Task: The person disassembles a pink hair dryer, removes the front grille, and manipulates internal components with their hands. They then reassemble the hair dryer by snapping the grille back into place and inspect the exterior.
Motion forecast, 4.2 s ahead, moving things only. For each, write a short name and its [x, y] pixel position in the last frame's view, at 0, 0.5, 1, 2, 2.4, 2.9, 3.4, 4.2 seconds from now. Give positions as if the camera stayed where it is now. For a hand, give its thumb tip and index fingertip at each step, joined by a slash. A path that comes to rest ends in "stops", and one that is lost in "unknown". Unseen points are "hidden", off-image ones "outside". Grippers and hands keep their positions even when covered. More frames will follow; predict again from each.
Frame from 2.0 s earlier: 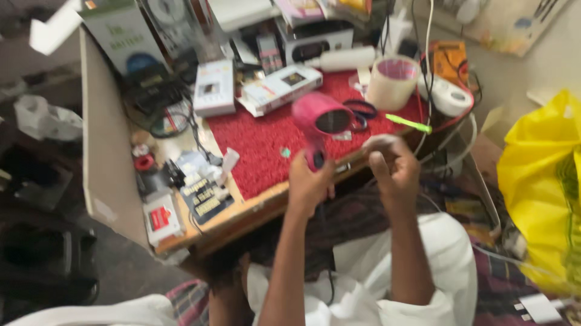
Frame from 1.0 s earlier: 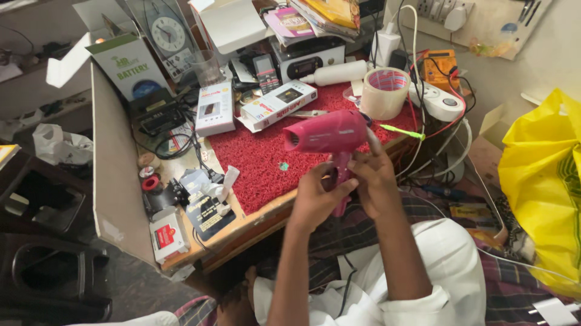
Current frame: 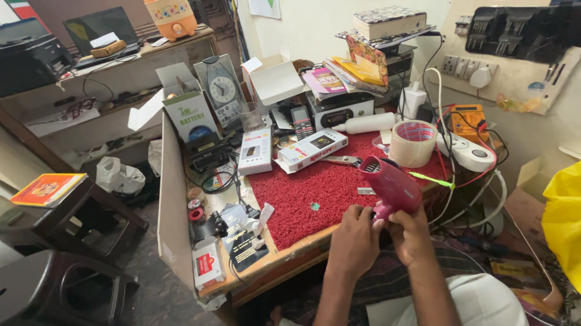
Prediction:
pink hair dryer: [393, 190] [383, 192] [386, 204] [356, 220] [349, 215] [354, 214] [400, 203] [418, 208]
left hand: [382, 222]/[373, 211] [377, 224]/[373, 214] [378, 224]/[360, 193] [334, 196]/[328, 191] [319, 191]/[323, 190] [332, 189]/[322, 184] [407, 217]/[371, 176] [422, 231]/[384, 185]
right hand: [392, 215]/[397, 190] [387, 219]/[398, 188] [409, 203]/[406, 186] [405, 212]/[385, 197] [367, 249]/[382, 183] [369, 241]/[395, 181] [425, 229]/[427, 191] [475, 219]/[466, 193]

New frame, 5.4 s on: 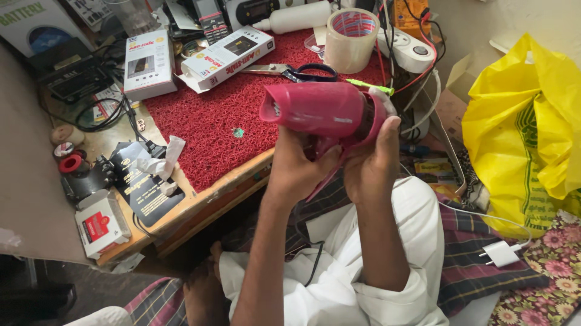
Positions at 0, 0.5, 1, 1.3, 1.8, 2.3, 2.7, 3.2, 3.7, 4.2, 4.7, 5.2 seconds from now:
pink hair dryer: [325, 116] [344, 118] [343, 121] [351, 123] [353, 125] [345, 139] [353, 148] [323, 155] [320, 149] [363, 117] [344, 138] [338, 147]
left hand: [339, 151]/[312, 111] [345, 155]/[337, 129] [343, 160]/[326, 131] [354, 170]/[338, 134] [365, 175]/[353, 128] [368, 189]/[361, 164] [375, 173]/[365, 148] [305, 142]/[295, 121] [306, 125]/[295, 105] [316, 176]/[302, 162] [342, 190]/[339, 181] [310, 166]/[304, 118]
right hand: [399, 122]/[374, 92] [414, 121]/[389, 91] [411, 115]/[379, 91] [417, 116]/[375, 97] [421, 122]/[382, 98] [406, 121]/[370, 101] [400, 132]/[376, 114] [377, 136]/[342, 122] [368, 133]/[341, 119] [405, 113]/[369, 93] [381, 122]/[353, 106] [377, 113]/[345, 112]

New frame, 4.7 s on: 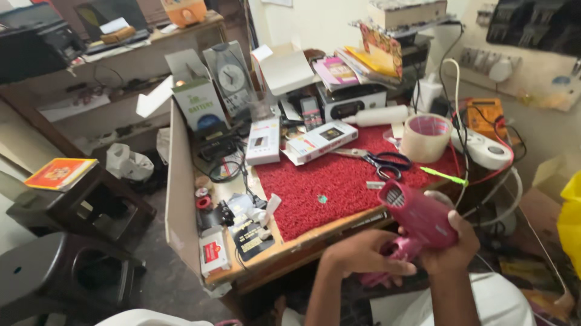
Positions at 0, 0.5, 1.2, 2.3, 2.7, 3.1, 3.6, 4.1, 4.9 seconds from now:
pink hair dryer: [419, 222] [411, 229] [401, 232] [319, 194] [322, 190] [324, 189] stops
green precision screwdriver: [443, 175] [443, 175] [443, 175] [462, 192] [398, 228] [397, 225] [409, 236] [398, 231] [401, 231]
left hand: [415, 270]/[411, 262] [387, 240]/[383, 198] [415, 257]/[412, 207] [297, 204]/[337, 177] [302, 203]/[345, 175] [304, 203]/[348, 173] [312, 202]/[351, 176] [315, 201]/[356, 181] [311, 200]/[358, 184]
right hand: [458, 215]/[429, 196] [453, 206]/[421, 199] [434, 198]/[397, 203] [490, 193]/[477, 193] [421, 225]/[407, 221] [417, 222]/[406, 219] [430, 234]/[424, 228] [412, 228]/[409, 227] [416, 227]/[413, 227]

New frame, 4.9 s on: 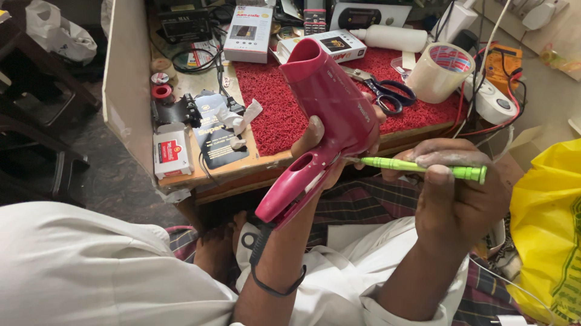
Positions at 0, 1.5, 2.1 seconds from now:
pink hair dryer: [332, 109] [343, 103] [351, 102]
green precision screwdriver: [418, 167] [362, 167] [360, 172]
left hand: [312, 118]/[367, 111] [319, 126]/[365, 97] [341, 131]/[370, 102]
right hand: [436, 165]/[427, 166] [365, 181]/[357, 173] [359, 182]/[352, 176]

